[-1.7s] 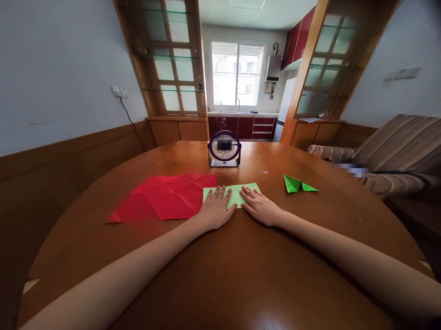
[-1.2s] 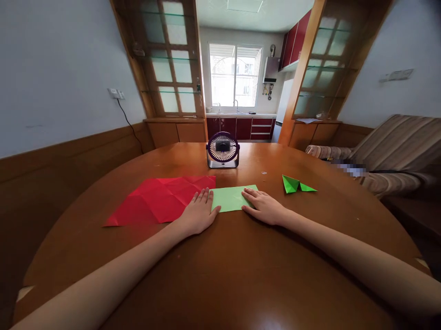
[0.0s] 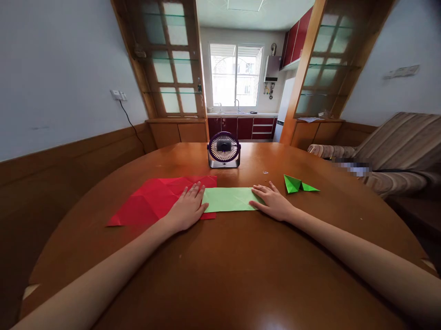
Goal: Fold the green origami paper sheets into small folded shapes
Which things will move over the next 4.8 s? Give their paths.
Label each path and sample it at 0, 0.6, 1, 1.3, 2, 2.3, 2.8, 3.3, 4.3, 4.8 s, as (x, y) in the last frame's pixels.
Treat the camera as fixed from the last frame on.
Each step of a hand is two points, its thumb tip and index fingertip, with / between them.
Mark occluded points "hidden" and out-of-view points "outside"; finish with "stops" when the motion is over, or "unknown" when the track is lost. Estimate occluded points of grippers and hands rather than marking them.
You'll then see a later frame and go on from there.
light green origami paper sheet: (231, 199) (235, 204) (236, 206) (225, 194) (229, 203) (229, 199) (232, 200) (235, 199) (234, 199) (238, 199)
left hand: (208, 203)/(204, 188) (222, 203)/(221, 190) (216, 196)/(216, 198) (205, 186)/(204, 187) (206, 216)/(219, 208) (213, 220)/(225, 214) (221, 223)/(231, 218) (216, 218)/(224, 219) (213, 220)/(221, 216) (215, 215)/(221, 215)
right hand: (249, 203)/(249, 190) (248, 202)/(246, 189) (256, 190)/(248, 181) (256, 197)/(245, 206) (253, 211)/(246, 202) (253, 222)/(241, 210) (253, 221)/(244, 213) (254, 222)/(246, 216) (262, 213)/(255, 212) (268, 213)/(256, 205)

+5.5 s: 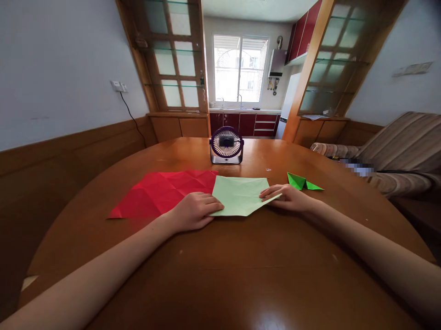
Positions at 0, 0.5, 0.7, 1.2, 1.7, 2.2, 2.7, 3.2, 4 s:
light green origami paper sheet: (241, 195) (243, 194) (242, 191) (242, 186) (240, 190) stops
left hand: (215, 213)/(223, 212) (217, 206)/(221, 206) (216, 201)/(218, 204) (216, 195)/(214, 194) (225, 202)/(227, 192) (229, 203)/(226, 189) (213, 205)/(214, 190) (207, 208)/(206, 190) (227, 217)/(230, 195)
right hand: (269, 204)/(261, 205) (267, 210)/(258, 207) (270, 201)/(262, 199) (265, 187)/(266, 189) (260, 191)/(254, 185) (239, 200)/(236, 189) (252, 199)/(249, 186) (263, 201)/(260, 185) (253, 204)/(250, 186)

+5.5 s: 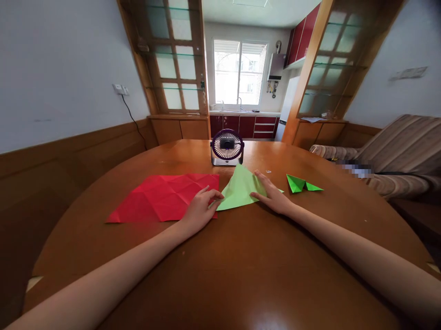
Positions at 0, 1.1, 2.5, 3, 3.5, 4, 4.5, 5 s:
light green origami paper sheet: (240, 189) (245, 200) (244, 197) (243, 196) (243, 196) (239, 194) stops
left hand: (220, 200)/(223, 201) (215, 210)/(230, 209) (226, 218)/(231, 218) (226, 217)/(228, 220) (228, 219)/(228, 221) (228, 210)/(223, 218) stops
right hand: (251, 193)/(253, 171) (270, 202)/(262, 204) (267, 230)/(252, 218) (271, 217)/(260, 217) (269, 200)/(270, 205) (257, 187)/(259, 192) (254, 190)/(253, 187) (254, 191)/(253, 183)

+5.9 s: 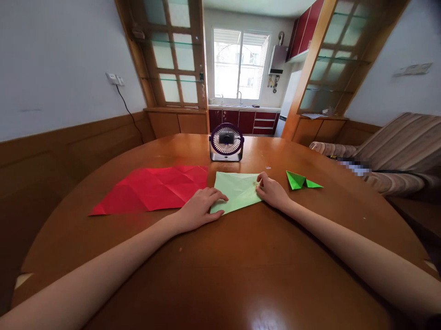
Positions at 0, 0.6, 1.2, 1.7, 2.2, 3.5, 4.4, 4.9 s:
left hand: (223, 211)/(228, 203) (220, 214)/(240, 212) (233, 218)/(245, 211) (239, 216)/(243, 212) (221, 218)/(212, 227) (223, 213)/(215, 217) (222, 218)/(216, 216) (222, 219)/(215, 216)

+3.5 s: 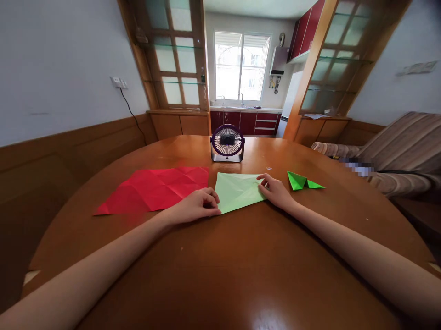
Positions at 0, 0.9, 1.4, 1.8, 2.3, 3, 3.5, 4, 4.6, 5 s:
left hand: (224, 213)/(216, 217) (223, 217)/(217, 216) (223, 218)/(216, 216) (219, 220)/(217, 217) (214, 220)/(221, 222) (217, 221)/(227, 223) (228, 219)/(238, 216) (232, 217)/(240, 213) (219, 218)/(217, 227) (214, 218)/(203, 231)

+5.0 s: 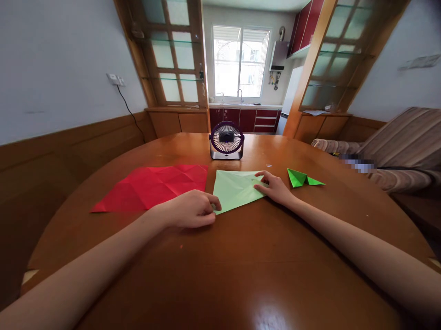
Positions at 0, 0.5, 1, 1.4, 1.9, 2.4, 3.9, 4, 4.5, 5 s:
light green origami paper sheet: (236, 189) (234, 189) (236, 188) (236, 192) (220, 183) (218, 190) (224, 209) (226, 209) (231, 215) (238, 221)
left hand: (212, 216)/(201, 228) (214, 192)/(214, 203) (220, 181)/(220, 179) (228, 177)/(219, 175) (201, 170)/(195, 165) (191, 180)/(189, 162) (223, 209)/(225, 195) (224, 209)/(225, 196) (223, 210)/(229, 195) (225, 210)/(228, 202)
right hand: (256, 185)/(255, 178) (256, 183)/(255, 177) (258, 178)/(255, 177) (258, 180)/(254, 181) (260, 189)/(255, 191) (249, 200)/(245, 196) (249, 198)/(246, 194) (248, 198)/(245, 192) (257, 185)/(253, 183) (256, 187)/(250, 187)

